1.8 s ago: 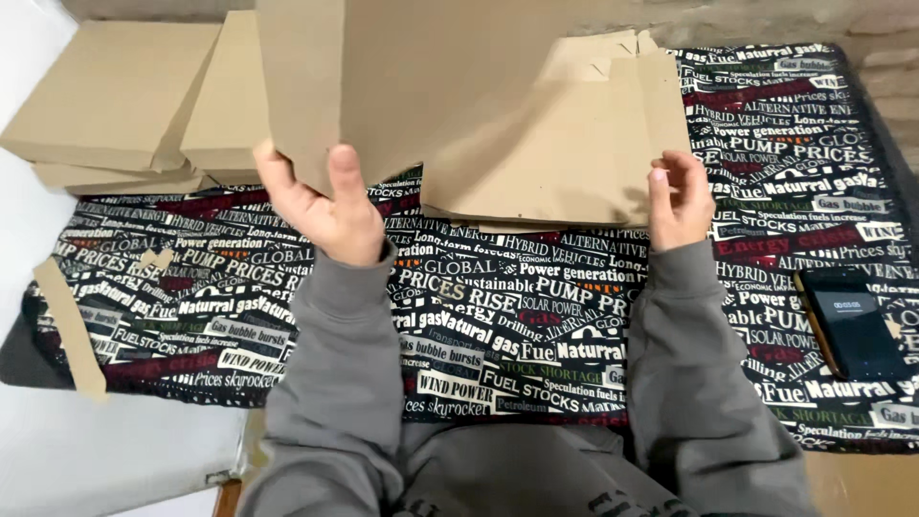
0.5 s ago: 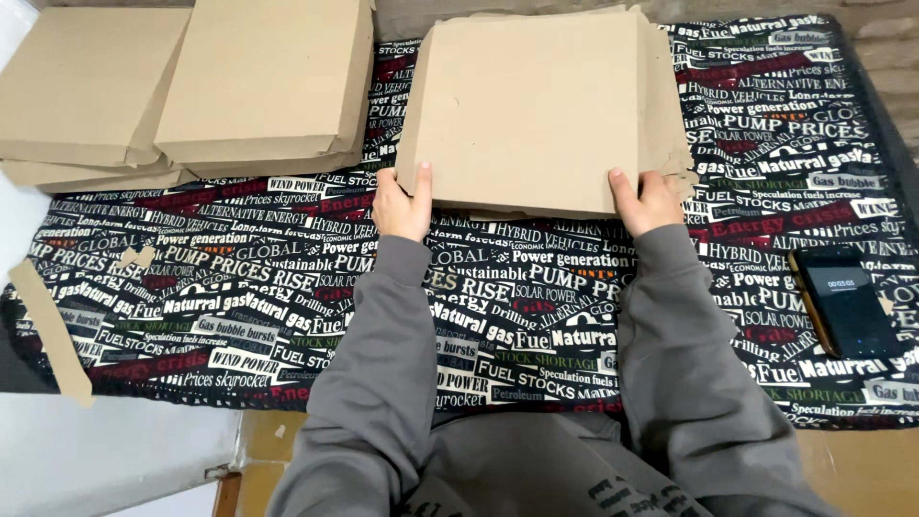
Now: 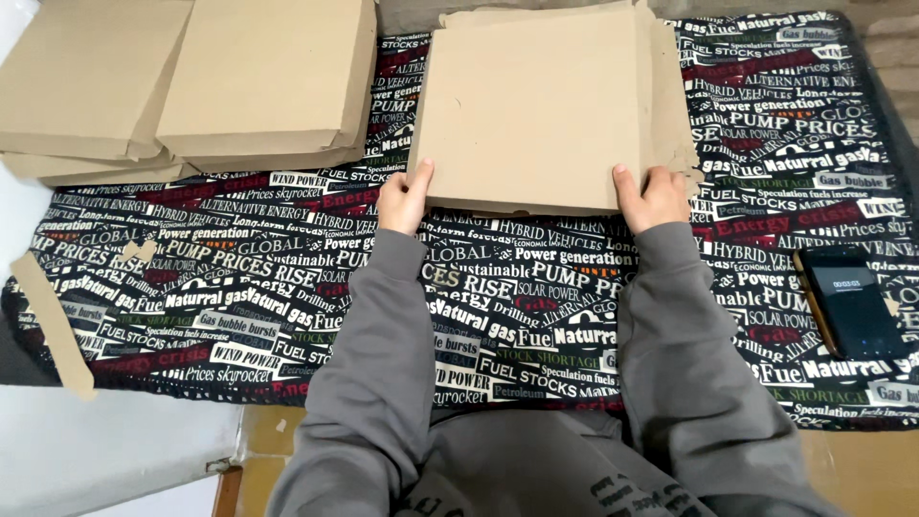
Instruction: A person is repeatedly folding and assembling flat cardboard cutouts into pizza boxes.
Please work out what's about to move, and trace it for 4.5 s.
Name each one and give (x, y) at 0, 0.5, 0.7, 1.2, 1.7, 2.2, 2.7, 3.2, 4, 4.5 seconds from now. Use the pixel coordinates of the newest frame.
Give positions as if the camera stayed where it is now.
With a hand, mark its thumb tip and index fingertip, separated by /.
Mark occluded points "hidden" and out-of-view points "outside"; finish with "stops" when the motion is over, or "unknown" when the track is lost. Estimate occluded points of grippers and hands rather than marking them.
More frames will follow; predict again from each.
cardboard pizza box: (531, 106) (519, 115) (517, 94) (516, 84) (517, 83) (523, 86) (515, 93) (513, 92) (459, 194) (463, 190)
left hand: (431, 163)/(422, 188) (442, 177)/(423, 167) (425, 167)/(416, 149) (412, 164)/(401, 139) (414, 167)/(399, 137) (419, 171)/(396, 133) (403, 165)/(381, 134) (406, 169)/(382, 137) (301, 160)/(283, 116) (264, 175)/(302, 135)
right hand: (615, 167)/(645, 177) (614, 169)/(642, 172) (619, 161)/(640, 158) (630, 157)/(653, 138) (640, 158)/(648, 140) (645, 161)/(666, 131) (634, 167)/(640, 148) (635, 168)/(648, 129) (596, 192)/(594, 156) (593, 199)/(591, 161)

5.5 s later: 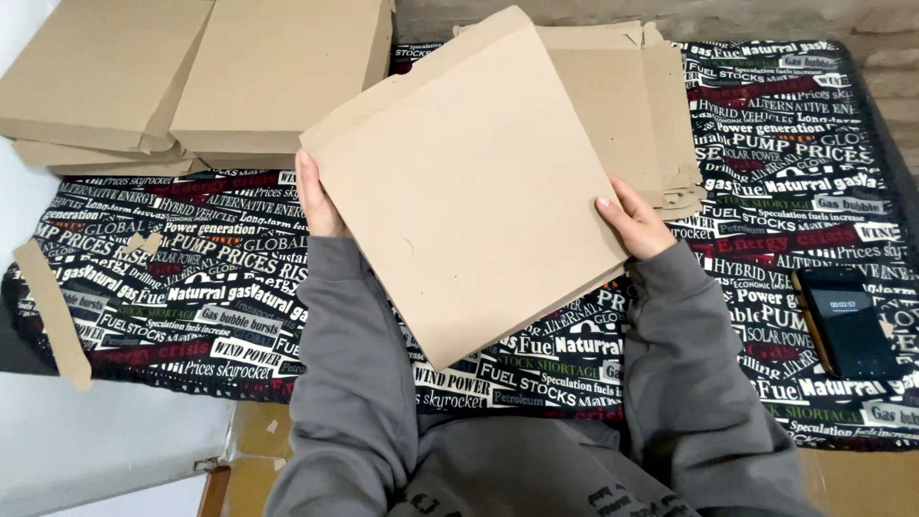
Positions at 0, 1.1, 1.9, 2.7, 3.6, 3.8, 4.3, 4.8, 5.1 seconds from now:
cardboard pizza box: (467, 187) (553, 145) (548, 134) (552, 126) (532, 132) (535, 129) (539, 120) (498, 90) (328, 76)
left hand: (306, 148)/(327, 130) (512, 261)/(511, 199) (498, 222)/(490, 183) (506, 236)/(505, 190) (441, 168)/(421, 151) (449, 172)/(426, 151) (441, 169)/(422, 151) (381, 156)/(363, 134) (231, 152)/(227, 150)
right hand: (600, 199)/(597, 169) (657, 173)/(665, 161) (627, 227)/(655, 140) (653, 176)/(662, 157) (620, 187)/(637, 157) (623, 184)/(639, 155) (625, 180)/(641, 159) (661, 176)/(636, 147) (630, 182)/(612, 163)

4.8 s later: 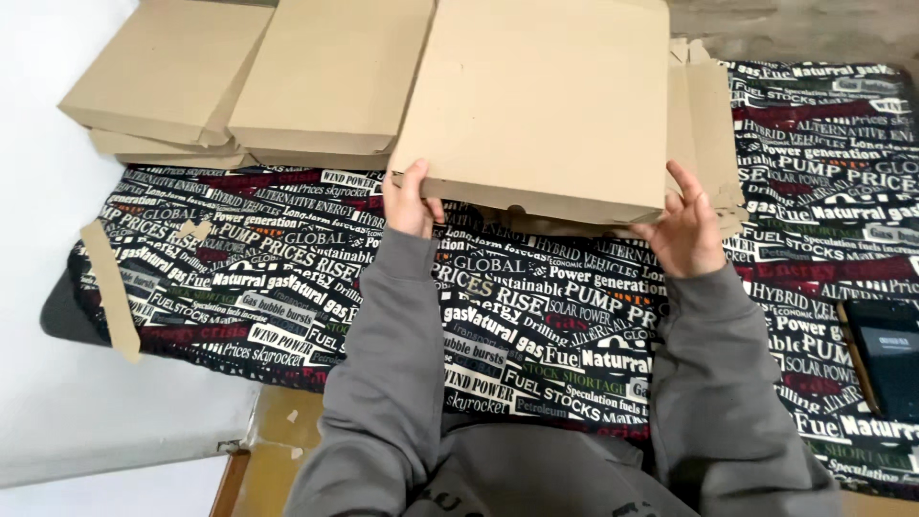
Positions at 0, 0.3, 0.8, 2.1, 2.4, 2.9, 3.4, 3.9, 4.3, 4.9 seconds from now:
cardboard pizza box: (543, 101) (380, 81) (328, 72) stops
cardboard box lid with round hole: (699, 144) (699, 144) (699, 144) (604, 133) (605, 136) (618, 131) (621, 137) (607, 133) (604, 135) (602, 140)
left hand: (421, 160)/(405, 138) (282, 149)/(277, 147) (274, 108)/(212, 130) (516, 215)/(516, 209) (516, 228)/(517, 204) (498, 205)/(499, 184) (506, 202)/(508, 199) (516, 204)/(515, 201) (511, 197)/(501, 192) (454, 169)/(460, 157)
right hand: (699, 194)/(675, 164) (666, 199)/(649, 179) (642, 203)/(635, 185) (623, 222)/(622, 204) (615, 227)/(615, 215) (650, 199)/(645, 189) (657, 199)/(659, 189) (622, 209)/(629, 201) (616, 214)/(616, 199) (677, 211)/(667, 209)

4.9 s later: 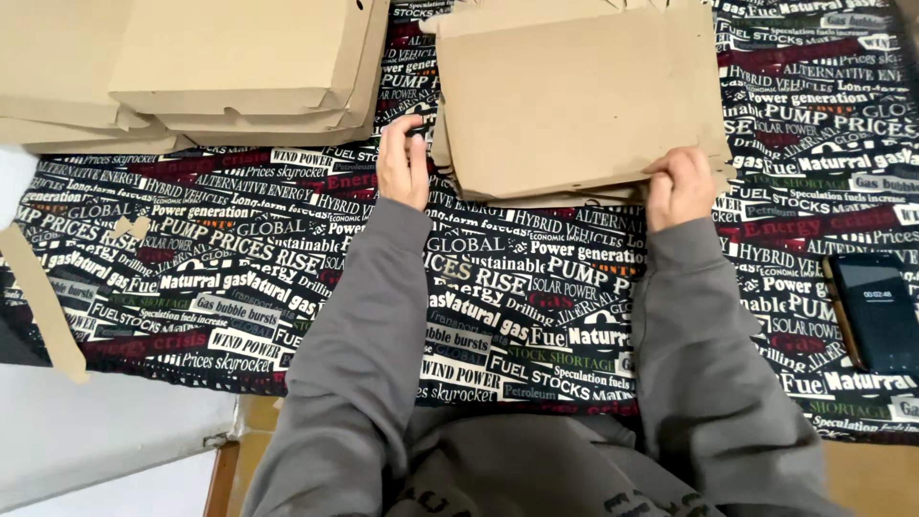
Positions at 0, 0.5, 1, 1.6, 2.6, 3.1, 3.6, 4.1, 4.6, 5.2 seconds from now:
cardboard box lid with round hole: (577, 98) (573, 140) (556, 113) (571, 101) (574, 99) (577, 99) (539, 121) (556, 106) (560, 106) (566, 107)
left hand: (417, 141)/(423, 127) (426, 160)/(424, 144) (451, 155)/(433, 151) (481, 211)/(465, 169) (484, 179)/(486, 174) (485, 194)/(479, 148) (440, 172)/(428, 157) (487, 186)/(464, 176) (458, 179)/(458, 174) (479, 187)/(476, 158)
right hand: (658, 173)/(647, 171) (750, 140)/(763, 116) (718, 143)/(706, 130) (618, 199)/(620, 187) (616, 189)/(624, 183) (645, 170)/(652, 175) (730, 143)/(727, 117) (611, 208)/(624, 189) (625, 195)/(628, 190) (623, 196)/(628, 190)

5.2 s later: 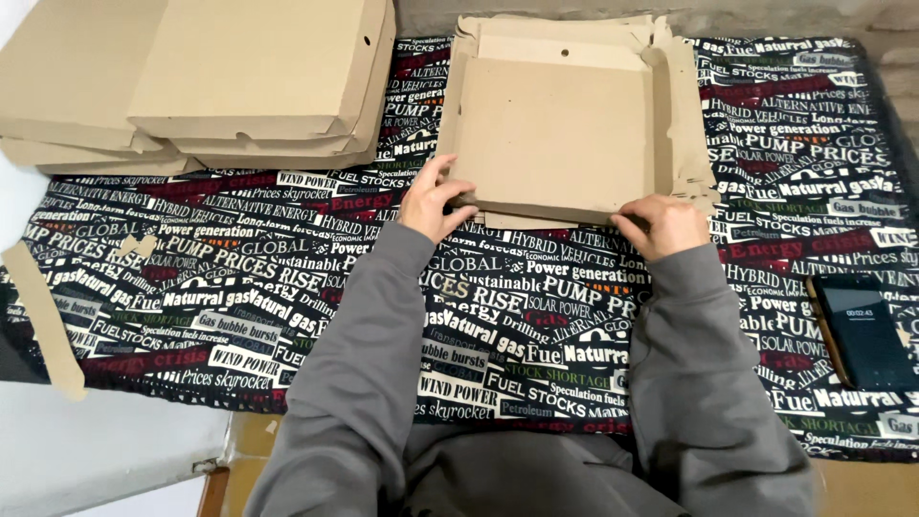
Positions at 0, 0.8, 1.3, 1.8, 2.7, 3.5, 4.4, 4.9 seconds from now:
cardboard box lid with round hole: (560, 132) (521, 283) (522, 284) (520, 287) (416, 140) (261, 41) stops
cardboard box base cutout: hidden (600, 117) (600, 117) (600, 117) (600, 117) (600, 117) (574, 121) (582, 127)
left hand: (478, 206)/(475, 180) (399, 365)/(398, 361) (398, 368)/(396, 366) (400, 368)/(397, 364) (304, 282)/(304, 286) (206, 134)/(164, 92) (459, 190)/(464, 186) (479, 211)/(478, 189)
right hand: (616, 216)/(620, 210) (647, 206)/(649, 192) (670, 184)/(664, 187) (655, 182)/(629, 182) (668, 174)/(649, 173) (601, 215)/(603, 199) (619, 188)/(623, 186) (600, 203)/(603, 201)

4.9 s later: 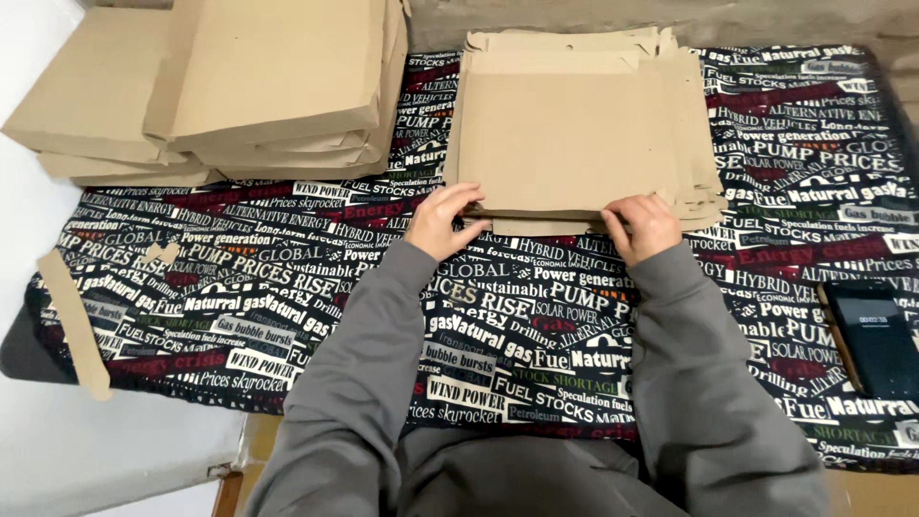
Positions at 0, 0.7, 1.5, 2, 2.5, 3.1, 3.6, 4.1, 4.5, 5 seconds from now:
cardboard box base cutout: (577, 136) (551, 141) (548, 136) (541, 138) (549, 141) (563, 150) stops
left hand: (485, 219)/(484, 197) (428, 186)/(428, 180) (475, 214)/(471, 203) (474, 215)/(473, 203) (477, 211)/(475, 205) (509, 229)/(503, 227) (512, 235)/(509, 231) (517, 233)/(514, 230) (534, 214)/(530, 205) (399, 123)/(381, 101)
right hand: (605, 210)/(607, 208) (638, 218)/(635, 200) (622, 225)/(613, 216) (624, 229)/(621, 213) (643, 233)/(636, 225) (670, 225)/(675, 228) (658, 216)/(671, 219) (638, 213)/(643, 202) (639, 210)/(651, 195) (654, 200)/(663, 194)

